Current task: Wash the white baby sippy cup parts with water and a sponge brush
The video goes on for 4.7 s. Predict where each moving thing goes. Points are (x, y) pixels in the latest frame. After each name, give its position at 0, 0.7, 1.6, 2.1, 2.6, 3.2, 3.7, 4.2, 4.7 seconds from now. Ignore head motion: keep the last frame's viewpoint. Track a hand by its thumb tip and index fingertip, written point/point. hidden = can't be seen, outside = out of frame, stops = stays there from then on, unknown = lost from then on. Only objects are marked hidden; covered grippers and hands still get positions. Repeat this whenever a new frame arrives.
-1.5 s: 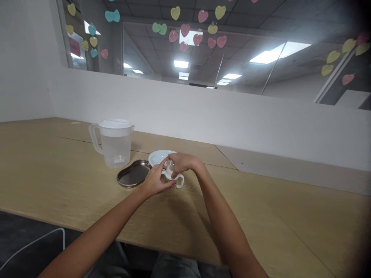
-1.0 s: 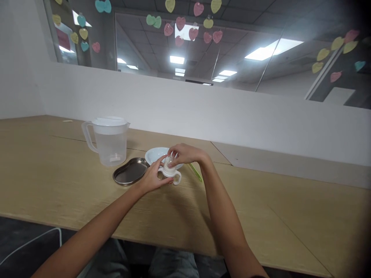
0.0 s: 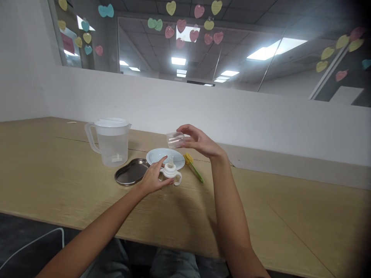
clear plastic dome cap: (175, 140) (174, 156) hidden hidden (173, 161) stops
white screw collar ring: (170, 168) (170, 168) (172, 167) (172, 157) (173, 140) (183, 147) (163, 160) (156, 161) (155, 159)
clear silicone nipple: (170, 161) (170, 161) (173, 162) (173, 151) (175, 136) (186, 144) (164, 154) (158, 157) (157, 155)
thin straw with white weight: hidden hidden hidden (170, 166) (165, 154) (161, 160) hidden hidden hidden
left hand: (173, 179)/(166, 156) (173, 179)/(167, 157) (174, 180)/(167, 156) (173, 179)/(166, 156) (162, 165)/(164, 161) (158, 162)/(156, 161) (162, 164)/(158, 151) (162, 165)/(158, 153) (159, 162)/(156, 151)
right hand: (179, 146)/(174, 134) (171, 156)/(173, 158) (169, 160)/(175, 160) (178, 148)/(172, 147) (181, 132)/(177, 130) (189, 142)/(187, 143) (166, 151)/(166, 153) (162, 159)/(159, 155) (160, 152)/(158, 151)

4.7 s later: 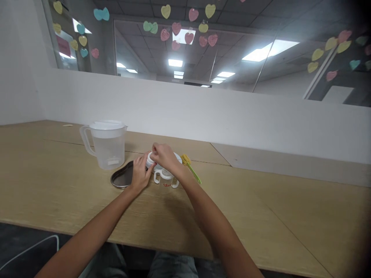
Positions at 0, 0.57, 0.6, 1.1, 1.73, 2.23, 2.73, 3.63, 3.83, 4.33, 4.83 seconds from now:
translucent lidded water pitcher: (108, 144) (108, 144) (108, 144) (108, 144) (108, 144) (107, 142) (107, 142) (128, 142) (130, 143) (139, 142) (134, 134)
clear silicone nipple: (152, 156) (153, 153) (154, 152) (164, 158) (163, 161) (162, 164) stops
left hand: (154, 163)/(151, 152) (153, 162)/(148, 152) (153, 162)/(148, 152) (156, 164)/(152, 153) (154, 164)/(154, 159) (118, 149)/(102, 144) (121, 153)/(94, 147) (130, 154)/(119, 138) (129, 154)/(122, 139) (135, 156)/(121, 139) (131, 153)/(110, 138)
right hand: (156, 154)/(154, 153) (154, 150)/(154, 151) (155, 148)/(155, 151) (162, 158)/(163, 159) (165, 160)/(163, 161) (192, 167)/(193, 166) (192, 177)/(194, 177) stops

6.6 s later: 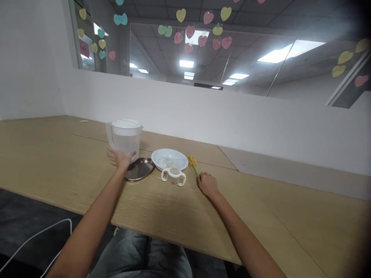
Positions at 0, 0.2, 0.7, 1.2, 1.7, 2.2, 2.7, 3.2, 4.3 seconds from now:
yellow sponge brush with green handle: (194, 168) (200, 163) (194, 151) (190, 152) (187, 153) (186, 149) (179, 155) (182, 151) (183, 156)
clear plastic dome cap: (176, 161) (176, 161) (176, 161) (176, 161) (176, 161) (176, 161) (176, 161) (176, 161) (166, 156)
thin straw with white weight: hidden hidden hidden hidden hidden (175, 149) (174, 138) (165, 138) hidden
left hand: (134, 151)/(109, 145) (150, 149)/(146, 140) (168, 161)/(172, 154) (171, 169)/(173, 167) (172, 168)/(172, 167) (176, 148)/(175, 147) (176, 141)/(173, 138) (160, 130)/(157, 131) (160, 157)/(159, 156)
right hand: (198, 176)/(200, 178) (208, 171)/(206, 174) (203, 167)/(199, 168) (200, 168)/(197, 168) (200, 168)/(197, 168) (198, 167)/(197, 166) (193, 170)/(192, 170) (197, 167)/(197, 167) (196, 169)/(195, 169)

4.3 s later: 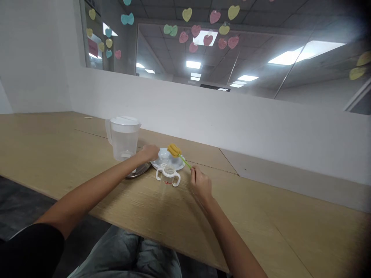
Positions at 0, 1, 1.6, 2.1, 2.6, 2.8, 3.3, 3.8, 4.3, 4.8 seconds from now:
yellow sponge brush with green handle: (180, 156) (168, 163) (170, 164) (172, 161) (173, 159) (177, 157) (175, 158) stops
clear plastic dome cap: (162, 154) (155, 145) (155, 151) (157, 153) (152, 145) (142, 142) (142, 155) (143, 159) stops
left hand: (158, 156)/(157, 155) (153, 147)/(151, 140) (154, 153)/(154, 146) (160, 160)/(156, 150) (153, 152)/(147, 142) (146, 147)/(145, 138) (144, 156)/(141, 150) (145, 158)/(139, 153) (145, 157)/(141, 153) (143, 159)/(141, 155)
right hand: (193, 169)/(192, 170) (188, 177)/(186, 177) (190, 177)/(188, 176) (191, 176)/(189, 174) stops

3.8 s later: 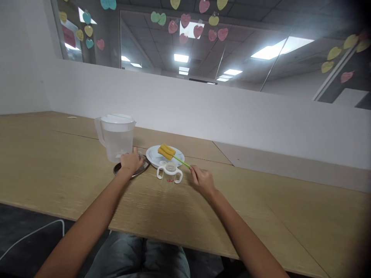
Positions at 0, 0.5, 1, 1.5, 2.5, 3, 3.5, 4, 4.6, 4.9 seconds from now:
yellow sponge brush with green handle: (174, 157) (174, 157) (174, 157) (174, 157) (175, 155) (180, 152) stops
white screw collar ring: (159, 161) (159, 161) (159, 161) (159, 161) (159, 161) (161, 160) (162, 160) (164, 159) (161, 145) (160, 146)
left hand: (142, 157)/(136, 152) (142, 156)/(138, 152) (140, 159)/(137, 154) (141, 158)/(139, 152) (147, 154)/(147, 147) (166, 165)/(164, 165) (166, 166)/(165, 166) (164, 164)/(162, 159) (165, 145)/(162, 143) (159, 149)/(162, 142)

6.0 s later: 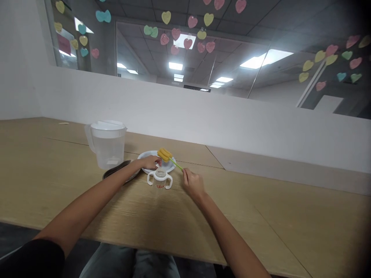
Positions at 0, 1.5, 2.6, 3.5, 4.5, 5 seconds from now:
white screw collar ring: (158, 165) (158, 165) (160, 164) (158, 166) (116, 169) (117, 171)
clear silicone nipple: (159, 161) (127, 163) (122, 172) stops
left hand: (156, 168)/(160, 167) (124, 166)/(129, 157) (157, 167)/(160, 164) (157, 169)/(158, 168) (115, 170)/(115, 168) (113, 173)/(121, 161)

